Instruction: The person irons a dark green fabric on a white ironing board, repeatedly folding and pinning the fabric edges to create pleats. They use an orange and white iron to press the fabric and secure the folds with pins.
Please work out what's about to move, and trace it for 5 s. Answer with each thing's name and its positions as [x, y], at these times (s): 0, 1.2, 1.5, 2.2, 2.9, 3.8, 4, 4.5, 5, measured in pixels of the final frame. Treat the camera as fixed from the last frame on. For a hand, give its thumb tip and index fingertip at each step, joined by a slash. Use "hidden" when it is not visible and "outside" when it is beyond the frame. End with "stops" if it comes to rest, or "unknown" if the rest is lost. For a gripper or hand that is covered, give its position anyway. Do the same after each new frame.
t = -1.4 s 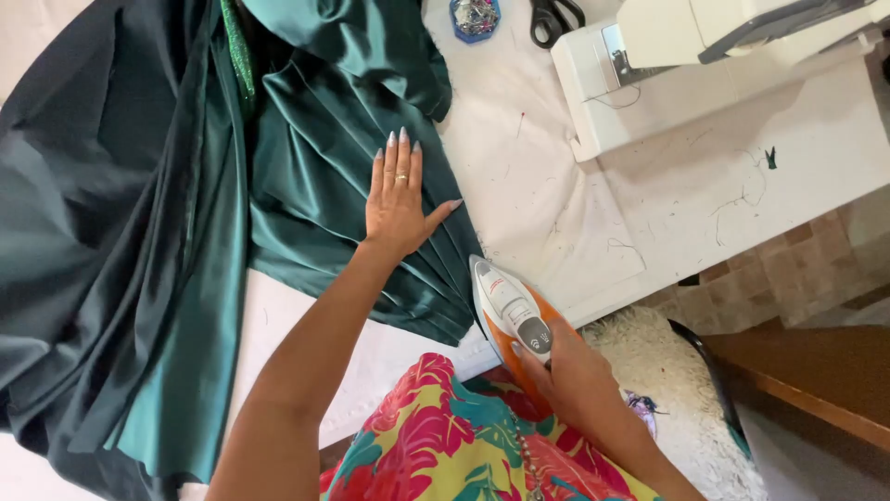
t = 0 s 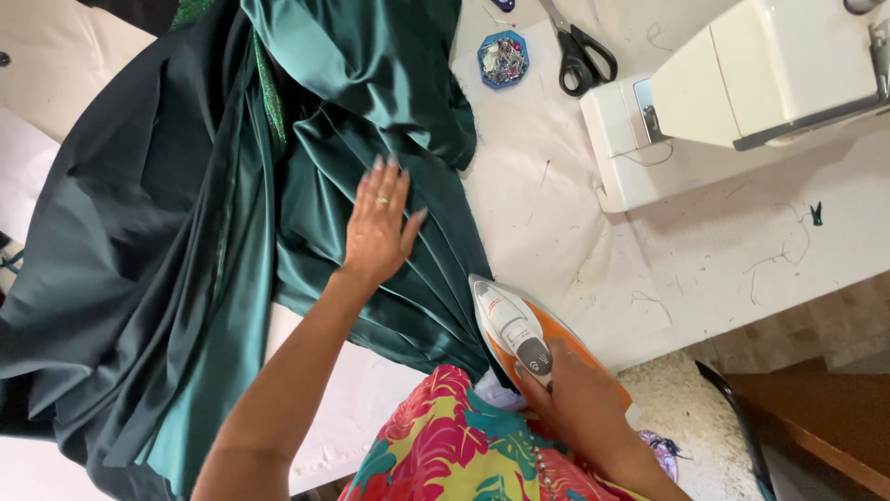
orange and white iron: [526, 342] [614, 291] stops
dark green satin fabric: [355, 230] [360, 225] [359, 227] [357, 228] [371, 221] [373, 230] stops
left hand: [424, 212]/[406, 172] [448, 223]/[432, 227] [446, 230]/[436, 227] [459, 249]/[425, 186] [487, 324]/[481, 249] [498, 358]/[489, 266] stops
right hand: [513, 368]/[541, 369] [505, 330]/[497, 305] [497, 337]/[487, 315] [497, 340]/[487, 313] [513, 353]/[516, 328] [510, 366]/[510, 345] [514, 373]/[521, 348] [517, 386]/[526, 374] [513, 393]/[516, 378]

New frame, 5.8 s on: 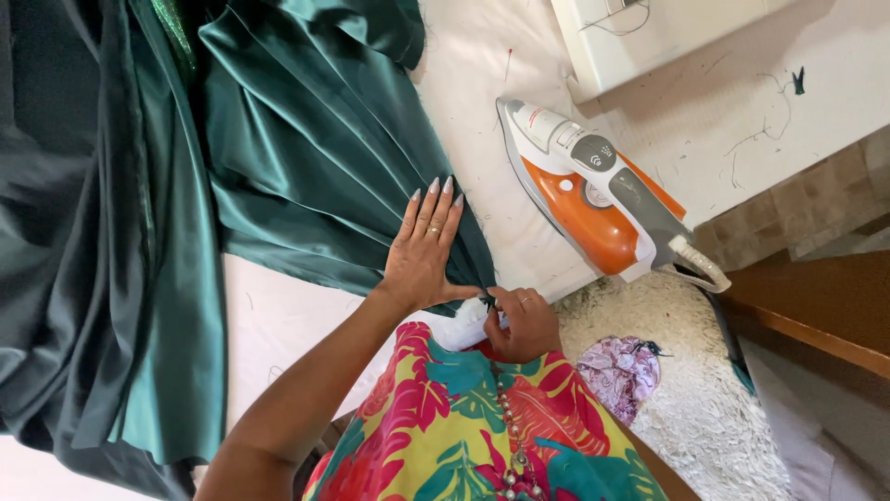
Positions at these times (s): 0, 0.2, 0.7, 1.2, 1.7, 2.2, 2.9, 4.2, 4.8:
orange and white iron: [592, 188] [592, 188] [592, 188] [592, 188] [592, 188] [592, 188] [592, 188] [579, 176] [577, 338]
left hand: [484, 294]/[463, 199] [485, 296]/[462, 201] [487, 300]/[462, 201] [458, 283]/[420, 171] [446, 279]/[465, 197] [445, 287]/[475, 221] [444, 331]/[484, 278] [441, 324]/[487, 286] [446, 331]/[485, 292]
right hand: [492, 311]/[488, 289] [489, 313]/[487, 290] [492, 311]/[484, 290] [487, 316]/[480, 292] [491, 314]/[479, 294] [489, 316]/[480, 297] [493, 333]/[488, 321] [582, 180]/[614, 179] [596, 378]/[610, 347]

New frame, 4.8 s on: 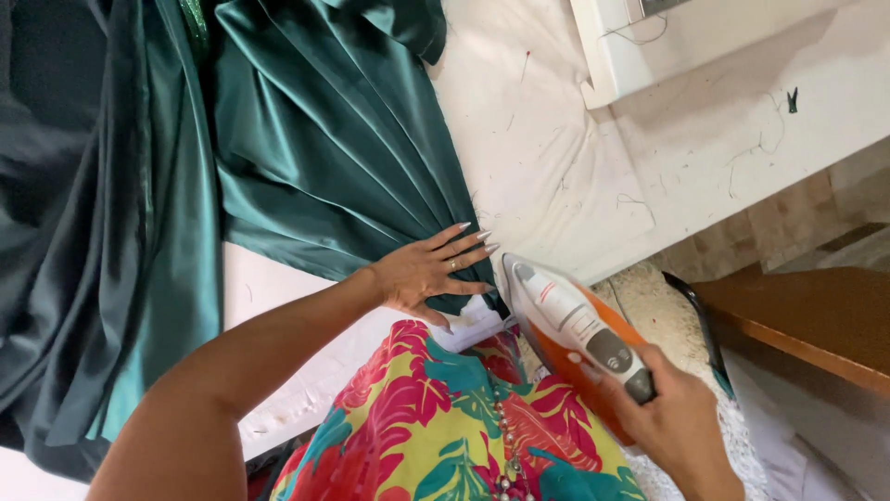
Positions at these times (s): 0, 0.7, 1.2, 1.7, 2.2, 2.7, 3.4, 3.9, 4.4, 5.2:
orange and white iron: [581, 340] [551, 359] [549, 354] [557, 345] [561, 334] [543, 323] [526, 310] [525, 299] [525, 300] [510, 266]
dark green satin fabric: [327, 150] [328, 150] [328, 147] [326, 145] [325, 145] [324, 140] [327, 145] [330, 136] [329, 133] [322, 123]
left hand: [453, 329]/[493, 291] [455, 328]/[493, 292] [453, 329]/[492, 294] [446, 340]/[489, 295] [445, 336]/[486, 295] [453, 342]/[484, 266] [430, 231]/[470, 167] [437, 244]/[479, 194] [427, 254]/[470, 205] [422, 217]/[454, 130]
right hand: [606, 378]/[619, 348] [563, 403]/[594, 388] [558, 398]/[581, 391] [553, 383]/[578, 360] [559, 370]/[584, 351] [537, 352]/[563, 346] [527, 342]/[551, 337] [524, 334]/[552, 324] [526, 338]/[554, 327] [508, 289]/[535, 289]

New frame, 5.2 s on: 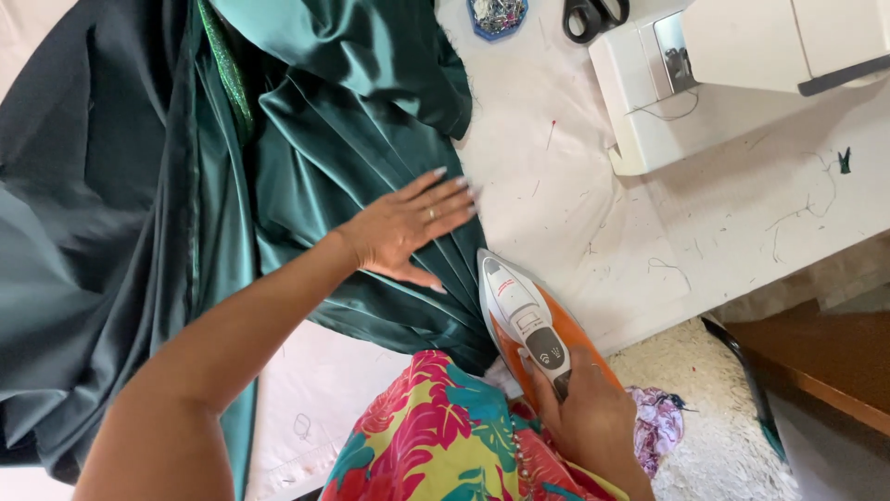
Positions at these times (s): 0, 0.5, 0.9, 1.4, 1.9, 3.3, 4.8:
orange and white iron: [535, 334] [533, 327] [533, 322] [525, 295] [521, 291] [477, 226] [436, 178]
left hand: [446, 291]/[478, 208] [424, 277]/[464, 211] [419, 277]/[450, 218] [413, 271]/[446, 209] [409, 262]/[434, 197] [391, 237]/[395, 153] [503, 365]/[527, 350]
right hand: [532, 367]/[560, 365] [534, 367]/[563, 356] [529, 359]/[559, 348] [522, 324]/[554, 326] [516, 319]/[547, 318] [464, 254]/[507, 237] [424, 193]/[466, 189]

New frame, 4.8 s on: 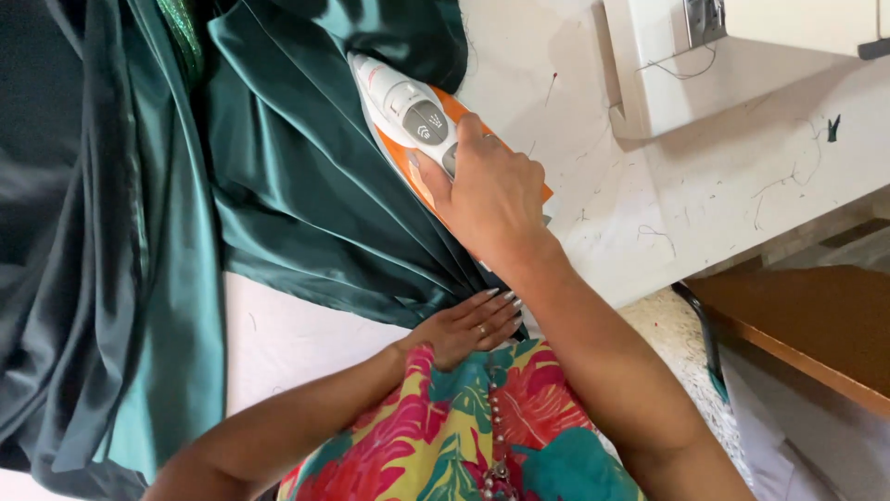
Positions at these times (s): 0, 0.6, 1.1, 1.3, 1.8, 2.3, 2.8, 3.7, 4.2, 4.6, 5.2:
orange and white iron: [428, 136] [440, 157] [509, 257] [550, 264] [609, 232] stops
dark green satin fabric: [324, 170] [327, 179] [339, 185] [337, 186] [348, 193] [346, 185] [347, 184] [352, 194] [348, 194] [341, 196] [342, 188]
left hand: [494, 336]/[520, 321] [501, 362]/[514, 343] [504, 356]/[510, 348] [502, 375]/[509, 351] [499, 328]/[501, 312] [519, 298]/[511, 289] [489, 317]/[497, 303] [501, 340]/[502, 325] [504, 342]/[503, 329] [503, 307]/[496, 256] [501, 303]/[460, 216]
right hand: [418, 155]/[465, 151] [428, 175]/[478, 155] [509, 281]/[547, 267] [556, 287]/[594, 273] [523, 360]/[541, 338] [519, 335]/[520, 323] [498, 352]/[507, 339] [528, 348]/[529, 334] [507, 341]/[513, 340] [507, 343]/[509, 337] [512, 336]/[517, 332]

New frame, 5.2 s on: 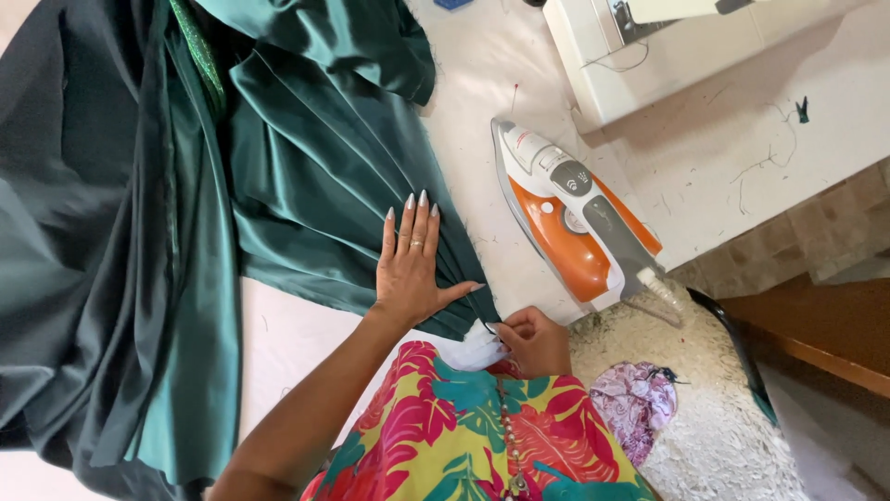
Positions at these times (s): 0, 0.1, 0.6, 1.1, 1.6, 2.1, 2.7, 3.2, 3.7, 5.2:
orange and white iron: [573, 213] [573, 213] [560, 207] [538, 299] [523, 303] [508, 289] [495, 266] [476, 231] [459, 206] [399, 145]
dark green satin fabric: [331, 188] [330, 187] [325, 191] [324, 194] [325, 192] [325, 191] [321, 185] [311, 182] [339, 193] [295, 170]
left hand: [481, 289]/[436, 209] [481, 292]/[436, 208] [481, 293]/[435, 208] [479, 293]/[435, 209] [468, 280]/[434, 211] [443, 255]/[433, 208] [432, 248]/[431, 207] [380, 183]/[369, 137] [294, 58]/[254, 33] [396, 258]/[402, 252]
right hand: [498, 325]/[506, 324] [497, 327]/[508, 324] [568, 210]/[594, 194] [540, 319]/[547, 324] [518, 338]/[542, 331] [503, 319]/[530, 311] [485, 289]/[516, 279] [469, 246]/[497, 239] [445, 218]/[477, 216] [378, 153]/[415, 136]

